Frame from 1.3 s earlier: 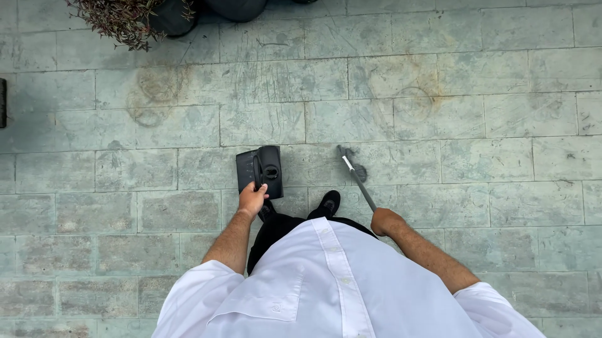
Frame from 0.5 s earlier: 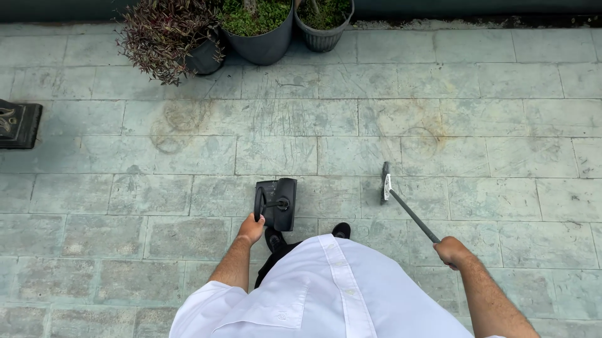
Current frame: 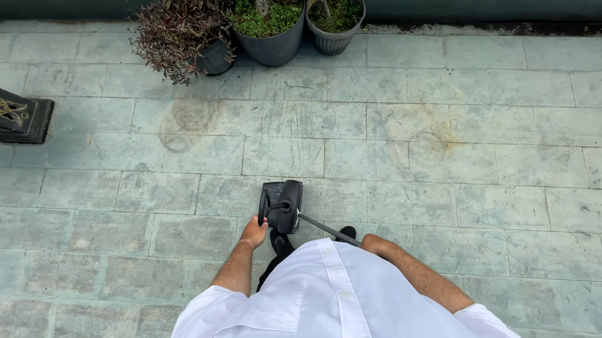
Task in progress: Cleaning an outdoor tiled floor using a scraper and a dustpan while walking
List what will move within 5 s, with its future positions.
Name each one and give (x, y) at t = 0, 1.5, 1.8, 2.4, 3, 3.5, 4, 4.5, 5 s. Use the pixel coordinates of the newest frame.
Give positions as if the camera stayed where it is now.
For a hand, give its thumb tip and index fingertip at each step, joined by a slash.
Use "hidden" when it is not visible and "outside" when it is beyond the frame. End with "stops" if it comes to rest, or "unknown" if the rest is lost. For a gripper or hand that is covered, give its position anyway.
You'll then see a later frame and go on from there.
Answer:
grey broom with white head plate: (324, 227) (380, 217) (383, 222) (404, 222) (349, 226) (388, 218) (331, 215) (342, 212) (366, 218)
left hand: (266, 223)/(266, 221) (268, 218)/(265, 218) (263, 218)/(260, 219) (261, 219)/(260, 219) (268, 216)/(268, 214) (255, 223)/(256, 220) (254, 218)/(255, 216) (247, 220)/(245, 218) (244, 216)/(241, 217)
right hand: (359, 252)/(364, 252) (404, 246)/(407, 251) (407, 252)/(408, 256) (446, 255)/(445, 263) (371, 253)/(374, 253) (439, 251)/(442, 255) (377, 242)/(380, 249) (357, 246)/(362, 247) (409, 264)/(413, 264)

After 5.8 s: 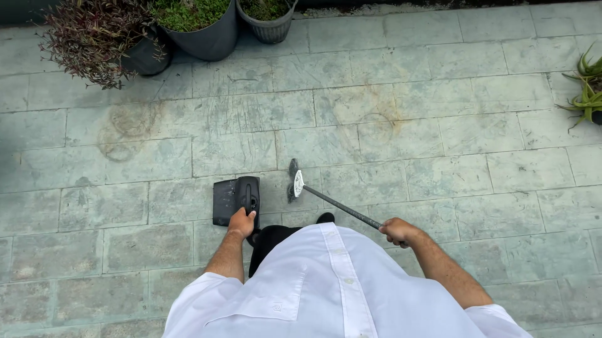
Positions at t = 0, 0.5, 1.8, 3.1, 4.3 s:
black long-handled dustpan: (237, 201) (247, 192) (238, 195) (315, 174) (326, 143)
grey broom with white head plate: (329, 200) (413, 186) (291, 206) (420, 179) (462, 157)
left hand: (254, 210)/(244, 209) (258, 199)/(247, 199) (220, 209)/(220, 210) (318, 185)/(311, 186) (324, 165)/(319, 167)
right hand: (381, 228)/(381, 228) (427, 220)/(432, 221) (328, 241)/(334, 239) (479, 214)/(476, 210) (477, 192)/(479, 195)

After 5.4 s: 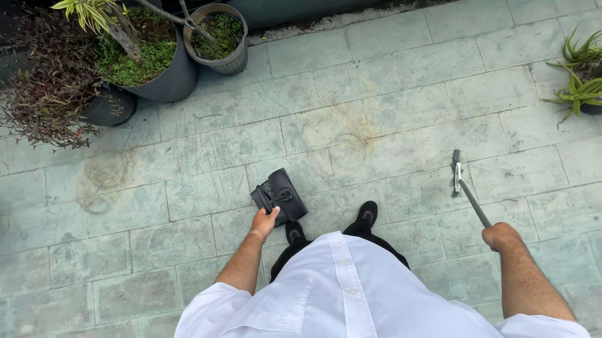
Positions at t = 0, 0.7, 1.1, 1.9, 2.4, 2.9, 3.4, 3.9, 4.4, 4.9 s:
black long-handled dustpan: (279, 197) (320, 190) (327, 184) (324, 184) (318, 189) (307, 191) (302, 190) (312, 187) (337, 172) (357, 143)
grey broom with white head plate: (468, 194) (419, 194) (445, 178) (383, 193) (478, 170) (356, 199) (433, 177) (374, 192) (535, 146) (475, 148)
left hand: (277, 207)/(276, 212) (338, 196)/(329, 199) (337, 192)/(327, 193) (328, 196)/(318, 201) (314, 206)/(309, 213) (299, 212)/(295, 214) (285, 209)/(283, 212) (298, 201)/(293, 207) (326, 178)/(322, 179) (345, 156)/(342, 161)
right hand: (494, 237)/(491, 241) (448, 223)/(445, 221) (512, 211)/(510, 207) (429, 216)/(431, 220) (519, 201)/(515, 207) (403, 218)/(402, 219) (437, 215)/(442, 217) (421, 218)/(421, 214) (574, 183)/(571, 189) (498, 179)/(498, 181)

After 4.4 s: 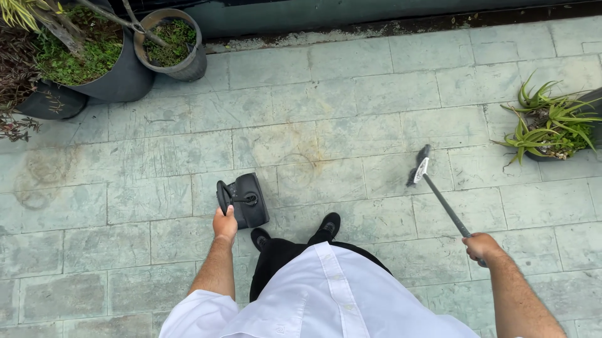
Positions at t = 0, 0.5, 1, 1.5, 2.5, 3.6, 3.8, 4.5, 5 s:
black long-handled dustpan: (245, 200) (270, 172) (269, 159) (263, 146) (282, 136) (344, 96) (337, 88) (318, 58) (329, 39)
grey broom with white head plate: (439, 196) (387, 189) (379, 168) (328, 166) (436, 122) (428, 88) (448, 78) (409, 72) outside
left hand: (230, 206)/(229, 206) (254, 185)/(253, 188) (242, 164)/(245, 169) (267, 155)/(261, 157) (269, 139)/(270, 138) (325, 111)/(327, 111) (321, 100)/(321, 104) (285, 73)/(286, 78) (319, 57)/(314, 62)
right hand: (465, 239)/(464, 244) (400, 226)/(403, 226) (424, 208)/(425, 208) (350, 199)/(354, 198) (470, 157)/(471, 159) (487, 115)/(482, 119) (475, 113)/(476, 117) (451, 98)/(452, 105) (449, 23)/(450, 30)

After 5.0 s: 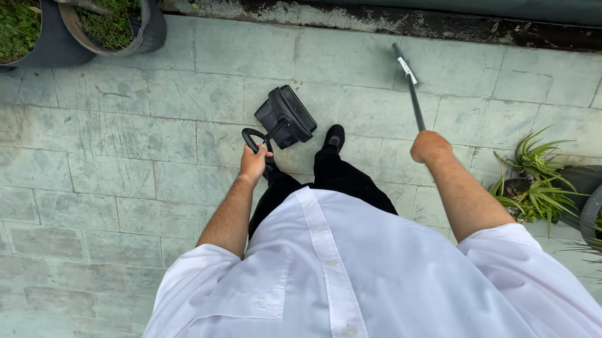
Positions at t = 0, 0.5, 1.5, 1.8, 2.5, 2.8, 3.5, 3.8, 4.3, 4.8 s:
black long-handled dustpan: (284, 118) (291, 114) (295, 117) (296, 119) (277, 172) (260, 214) (264, 275) (298, 316) outside outside
grey broom with white head plate: (414, 96) (378, 112) (356, 129) (366, 134) (351, 148) (338, 181) (339, 239) (374, 259) (459, 294) outside
left hand: (265, 147)/(261, 145) (277, 134)/(271, 134) (278, 139)/(271, 138) (271, 158)/(264, 153) (267, 208)/(265, 204) (256, 252)/(259, 248) (262, 316)/(261, 314) outside outside outside
right hand: (422, 148)/(425, 146) (449, 143)/(446, 136) (405, 158)/(403, 162) (421, 167)/(424, 170) (407, 164)/(415, 162) (390, 208)/(400, 204) (400, 266)/(407, 264) (435, 292)/(440, 292) (481, 325)/(485, 319) outside

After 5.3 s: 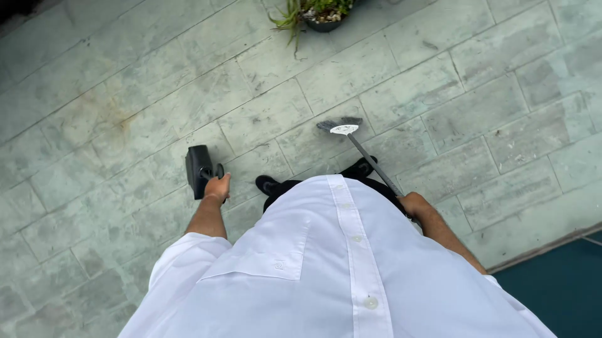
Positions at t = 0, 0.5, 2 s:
black long-handled dustpan: (200, 172) (360, 102) outside
grey broom with white head plate: (367, 157) (488, 195) outside
left hand: (230, 173)/(227, 183) (371, 88)/(370, 98) outside
right hand: (397, 198)/(402, 208) (467, 232)/(461, 236) outside

